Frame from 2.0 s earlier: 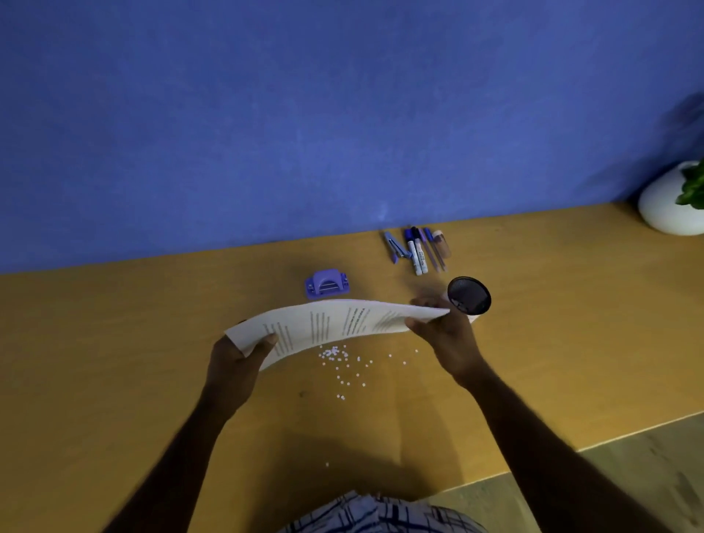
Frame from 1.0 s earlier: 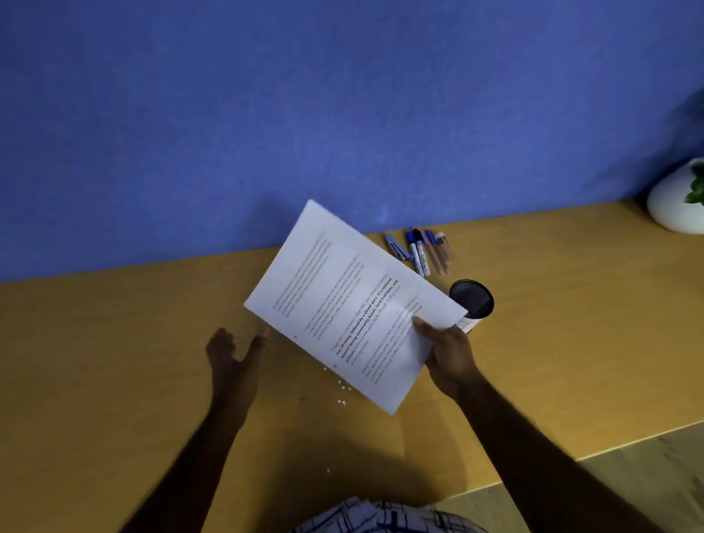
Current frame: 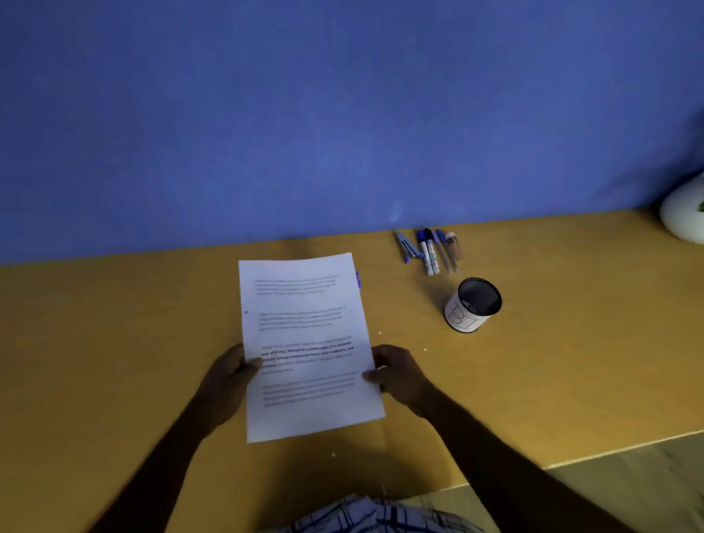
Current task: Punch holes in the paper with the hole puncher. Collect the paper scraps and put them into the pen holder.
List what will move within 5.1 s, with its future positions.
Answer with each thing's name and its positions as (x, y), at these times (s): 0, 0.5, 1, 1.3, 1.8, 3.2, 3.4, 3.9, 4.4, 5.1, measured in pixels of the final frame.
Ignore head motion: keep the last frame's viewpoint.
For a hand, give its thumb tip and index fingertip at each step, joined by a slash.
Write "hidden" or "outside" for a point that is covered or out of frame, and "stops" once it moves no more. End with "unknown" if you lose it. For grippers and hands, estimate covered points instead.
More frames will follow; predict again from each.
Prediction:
printed white paper sheets: (308, 345) (233, 384) (235, 385) (235, 383) stops
left hand: (258, 361)/(269, 349) (182, 406)/(179, 400) (183, 406)/(176, 396) (185, 408)/(175, 402) (279, 421)/(278, 404) (345, 443)/(322, 378) (344, 425)/(324, 365) (327, 385)/(325, 383) (343, 383)/(322, 331) (350, 427)/(343, 364)
right hand: (367, 378)/(361, 363) (294, 404)/(292, 390) (317, 395)/(313, 393) (367, 397)/(362, 392) (385, 448)/(378, 475) (346, 463)/(384, 397) (332, 451)/(381, 389) (357, 407)/(405, 369) (357, 399)/(392, 351) (355, 377)/(367, 332)

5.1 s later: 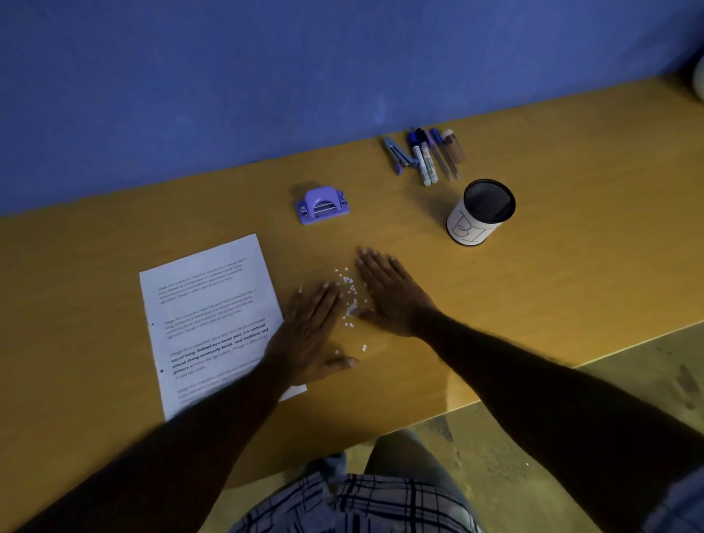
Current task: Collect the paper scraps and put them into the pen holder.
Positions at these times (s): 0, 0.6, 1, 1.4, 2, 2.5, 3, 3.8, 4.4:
small white paper scraps: (350, 297) (348, 312) (351, 315) stops
left hand: (355, 362)/(339, 298) (346, 355)/(314, 292) (351, 372)/(314, 314) (379, 372)/(331, 310) (368, 363)/(330, 294) (356, 347)/(322, 287) (359, 327)/(325, 278) (352, 316)/(318, 261) (354, 332)/(319, 268)
right hand: (354, 309)/(361, 259) (336, 325)/(329, 275) (376, 326)/(384, 276) (377, 344)/(397, 284) (360, 331)/(381, 279) (402, 294)/(414, 263) (375, 308)/(398, 276) (366, 288)/(399, 249) (344, 301)/(369, 248)

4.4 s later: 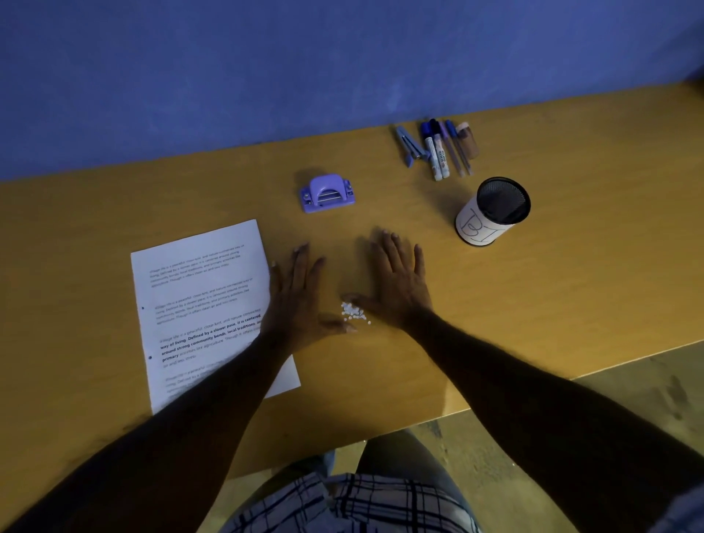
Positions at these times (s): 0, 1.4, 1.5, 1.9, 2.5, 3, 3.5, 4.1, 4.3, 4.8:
small white paper scraps: (353, 312) (354, 318) (352, 317) (352, 317) (351, 316) (350, 320) (401, 284) (521, 200) (516, 194) (358, 319)
left hand: (353, 329)/(319, 259) (327, 335)/(347, 302) (321, 329)/(333, 291) (312, 326)/(320, 307) (323, 338)/(324, 304) (327, 331)/(329, 306) (343, 308)/(344, 284) (393, 274)/(399, 255) (398, 272)/(402, 253) (388, 267)/(389, 248)
right hand: (344, 296)/(373, 241) (397, 310)/(390, 295) (395, 309)/(387, 295) (371, 307)/(362, 297) (364, 341)/(349, 321) (360, 324)/(350, 316) (405, 289)/(401, 277) (518, 205)/(519, 196) (523, 203)/(517, 193) (519, 194)/(504, 190)

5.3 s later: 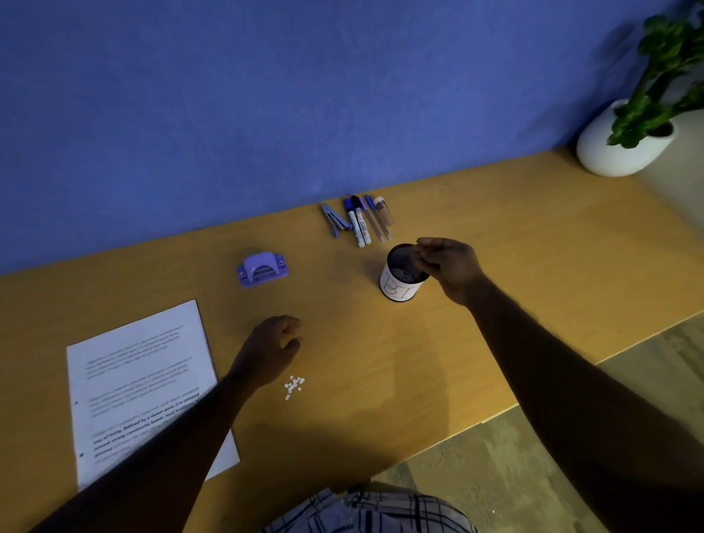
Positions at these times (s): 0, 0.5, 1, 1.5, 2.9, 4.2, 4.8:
small white paper scraps: (295, 385) (295, 385) (297, 380) (295, 384) (299, 389) (409, 268) (299, 378)
left hand: (299, 340)/(300, 322) (281, 400)/(275, 367) (296, 388)/(284, 369) (259, 383)/(253, 372) (256, 393)/(254, 382) (326, 347)/(329, 336) (296, 350)/(298, 340)
right hand: (424, 258)/(416, 247) (348, 359)/(344, 351) (313, 405)/(318, 377) (300, 397)/(305, 379) (298, 389)/(295, 381) (411, 273)/(410, 267) (426, 250)/(420, 244)

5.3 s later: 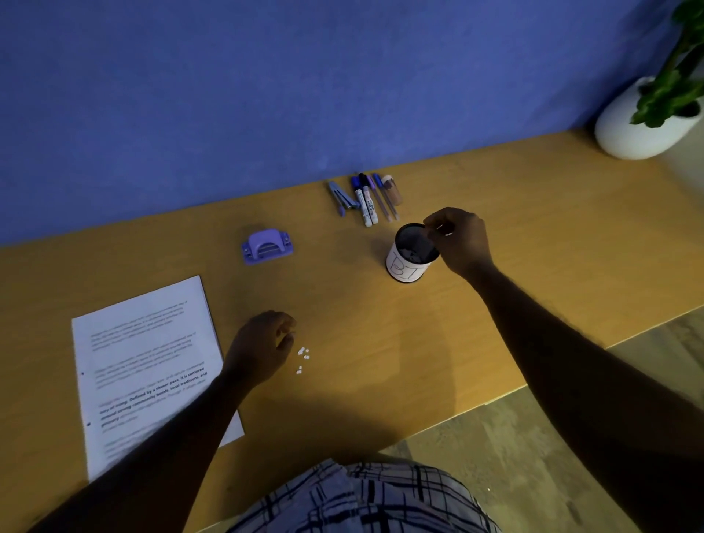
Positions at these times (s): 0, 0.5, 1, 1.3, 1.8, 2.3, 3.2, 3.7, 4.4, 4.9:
small white paper scraps: (304, 355) (304, 355) (303, 353) (305, 355) (305, 352) (308, 341) (420, 231) (421, 231) (304, 348) (304, 348)
left hand: (293, 335)/(294, 324) (300, 373)/(285, 341) (305, 359)/(302, 337) (302, 358)/(301, 349) (299, 351)/(296, 349) (296, 338)/(292, 339) (412, 227)/(414, 230) (412, 231)/(418, 228) (400, 182)/(423, 210) (352, 254)/(346, 264)
right hand: (429, 231)/(427, 224) (351, 325)/(347, 319) (336, 354)/(333, 339) (311, 363)/(310, 341) (307, 354)/(307, 348) (318, 334)/(316, 341) (435, 237)/(426, 240) (435, 234)/(427, 229) (446, 232)/(434, 222) (380, 290)/(377, 291)

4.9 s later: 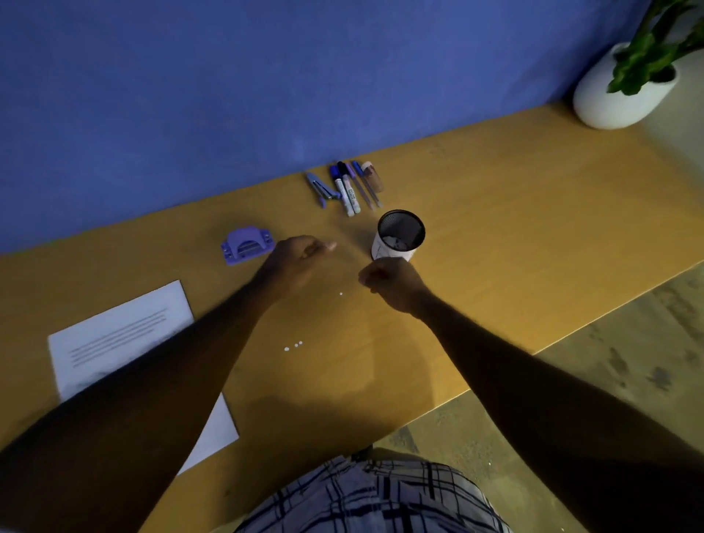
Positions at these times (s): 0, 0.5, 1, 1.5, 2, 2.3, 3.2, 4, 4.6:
small white paper scraps: (295, 345) (295, 345) (295, 345) (295, 345) (295, 345) (295, 345) (296, 345) (339, 308) (408, 226)
left hand: (334, 247)/(330, 258) (276, 302)/(277, 294) (274, 306)/(275, 296) (287, 299)/(290, 292) (285, 301)/(286, 294) (280, 321)/(280, 316) (285, 346)/(285, 342) (274, 317)/(274, 317) (364, 220)/(357, 227)
right hand: (367, 281)/(364, 282) (339, 298)/(343, 295) (347, 294)/(347, 296) (402, 226)/(408, 234) (409, 227)/(408, 227) (373, 262)/(376, 261) (300, 344)/(304, 337) (340, 310)/(340, 318) (409, 225)/(413, 223)

